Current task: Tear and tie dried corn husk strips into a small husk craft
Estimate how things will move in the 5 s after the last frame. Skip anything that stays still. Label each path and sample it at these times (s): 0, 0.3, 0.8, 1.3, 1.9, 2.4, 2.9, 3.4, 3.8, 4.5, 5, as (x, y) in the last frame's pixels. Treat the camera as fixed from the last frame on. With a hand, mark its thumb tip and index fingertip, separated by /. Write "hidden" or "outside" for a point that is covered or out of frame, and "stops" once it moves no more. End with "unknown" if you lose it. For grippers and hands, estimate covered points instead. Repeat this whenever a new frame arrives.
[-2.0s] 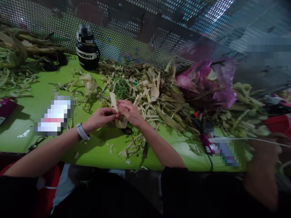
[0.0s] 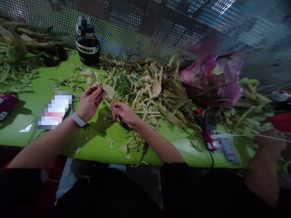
pale corn husk craft with loose strips: (108, 94) (109, 96) (111, 101) (115, 104) (115, 104) (116, 103) (117, 104) (115, 99) (114, 99) (118, 104) (119, 105)
left hand: (102, 88)/(98, 89) (106, 91)/(103, 90) (113, 97)/(108, 96) (117, 111)/(116, 110) (115, 108)/(111, 108) (117, 107)/(114, 106) (118, 107)/(117, 107) (112, 97)/(110, 97) (112, 96)/(109, 95) (119, 111)/(119, 110) (117, 107)/(118, 103)
right hand: (110, 108)/(113, 110) (115, 106)/(117, 105) (111, 110)/(114, 111) (117, 107)/(120, 107) (116, 104)/(119, 104) (118, 102)/(121, 103) (118, 102)/(122, 104) (122, 98)/(126, 88) (116, 105)/(122, 90) (120, 103)/(118, 104) (121, 103)/(121, 104)

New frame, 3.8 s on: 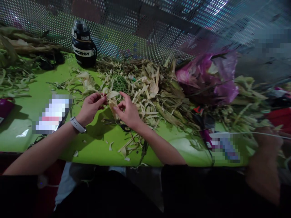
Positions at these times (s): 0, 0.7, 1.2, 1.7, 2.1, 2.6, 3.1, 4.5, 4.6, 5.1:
pale corn husk craft with loose strips: (111, 101) (115, 106) (116, 107) (115, 107) (116, 107) (113, 105) (110, 102) (115, 103) (118, 105) (114, 105)
left hand: (109, 98)/(106, 97) (116, 113)/(116, 111) (114, 109)/(115, 105) (114, 106)/(114, 104) (113, 105)/(114, 102) (112, 105)/(110, 99) (107, 98)/(103, 92) (114, 108)/(112, 99) (116, 111)/(115, 102) (115, 107)/(112, 103)
right hand: (113, 107)/(119, 91) (117, 105)/(116, 106) (118, 105)/(118, 105) (115, 109)/(116, 109) (117, 104)/(121, 106) (116, 104)/(116, 105) (113, 104)/(116, 106) (119, 104)/(118, 106) (121, 101)/(120, 104) (117, 101)/(119, 99)

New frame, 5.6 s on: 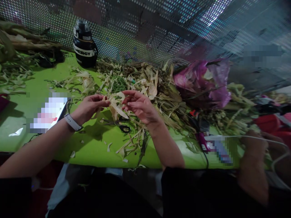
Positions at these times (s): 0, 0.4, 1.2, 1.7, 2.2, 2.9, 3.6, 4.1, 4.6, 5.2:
pale corn husk craft with loose strips: (113, 104) (114, 105) (114, 107) (114, 106) (118, 107) (118, 110) (118, 110) (115, 108) stops
left hand: (112, 103)/(108, 102) (114, 107)/(110, 104) (116, 110)/(109, 105) (115, 110)/(108, 104) (116, 111)/(113, 107) (118, 118)/(116, 112) (119, 117)/(118, 115) (116, 107)/(113, 108) (118, 110)/(114, 115) (115, 107)/(113, 105)
right hand: (127, 103)/(123, 94) (120, 104)/(120, 105) (116, 108)/(119, 114) (116, 107)/(117, 108) (124, 100)/(124, 97) (119, 104)/(119, 106) (121, 98)/(120, 105) (119, 108)/(119, 108) (120, 103)/(120, 104) (118, 107)/(120, 112)

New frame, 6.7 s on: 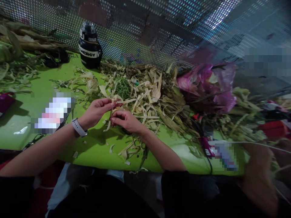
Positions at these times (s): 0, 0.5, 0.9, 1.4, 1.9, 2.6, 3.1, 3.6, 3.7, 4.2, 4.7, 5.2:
pale corn husk craft with loose strips: (115, 106) (115, 109) (118, 114) (118, 119) (120, 112) (121, 108) (117, 104) (111, 105) (112, 106) (110, 107) (117, 107) (118, 107)
left hand: (117, 104)/(118, 105) (120, 112)/(118, 113) (124, 124)/(115, 131) (126, 128)/(116, 139) (121, 112)/(122, 122) (119, 109)/(123, 113) (115, 102)/(114, 105) (114, 102)/(116, 102) (116, 103)/(117, 103) (115, 103)/(114, 104) (118, 106)/(116, 106) (119, 108)/(118, 105)
right hand: (110, 120)/(112, 122) (115, 119)/(116, 123) (115, 111)/(113, 112) (113, 110)/(114, 111) (124, 107)/(125, 116) (126, 101)/(127, 102) (119, 108)/(123, 115) (112, 114)/(113, 116) (109, 115)/(111, 119) (111, 119)/(114, 123) (118, 108)/(119, 110) (120, 107)/(119, 107)

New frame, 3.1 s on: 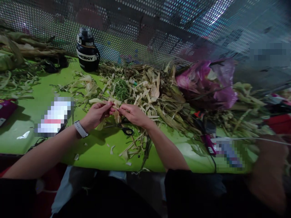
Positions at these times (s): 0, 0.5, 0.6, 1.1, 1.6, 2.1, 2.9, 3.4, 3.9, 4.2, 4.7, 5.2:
pale corn husk craft with loose strips: (115, 106) (110, 107) (111, 108) (109, 109) (115, 109) (117, 108) (121, 113) (118, 111) (117, 110) (117, 109) (111, 110) (112, 110)
left hand: (113, 104)/(113, 106) (113, 103)/(115, 103) (114, 105)/(116, 105) (113, 105)/(112, 105) (116, 108)/(115, 107) (118, 109)/(117, 106) (122, 118)/(122, 119) (117, 107)/(117, 109) (118, 109)/(115, 113) (117, 109)/(116, 111) (115, 106)/(115, 106) (115, 106)/(115, 106)
right hand: (118, 110)/(122, 116) (111, 115)/(112, 117) (108, 117)/(111, 120) (110, 121)/(114, 125) (117, 110)/(118, 111) (118, 108)/(118, 108) (122, 104)/(118, 105) (123, 102)/(119, 108) (119, 105)/(120, 107) (122, 104)/(122, 104) (108, 117)/(111, 120) (107, 117)/(111, 119)

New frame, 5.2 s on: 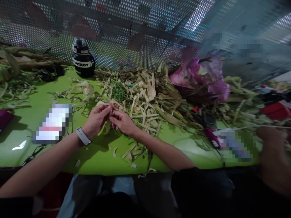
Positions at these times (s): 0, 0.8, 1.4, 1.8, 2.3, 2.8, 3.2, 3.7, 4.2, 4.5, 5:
pale corn husk craft with loose strips: (111, 111) (115, 115) (116, 114) (123, 119) (123, 121) (119, 117) (120, 120) (122, 118) (123, 119) (121, 116) (116, 115)
left hand: (114, 107)/(114, 107) (118, 112)/(116, 112) (120, 116)/(116, 114) (124, 128)/(124, 130) (122, 122)/(125, 122) (119, 119)/(119, 120) (121, 127)/(117, 132) (124, 124)/(124, 127) (124, 123)/(126, 130) (122, 120)/(122, 124) (116, 110)/(114, 113)
right hand: (107, 119)/(111, 121) (121, 123)/(121, 117) (125, 125)/(123, 128) (123, 119)/(116, 120) (128, 113)/(120, 117) (121, 111)/(118, 120) (118, 116)/(122, 127) (122, 109)/(118, 117) (123, 112)/(116, 115) (126, 109)/(123, 116) (119, 120)/(122, 126)

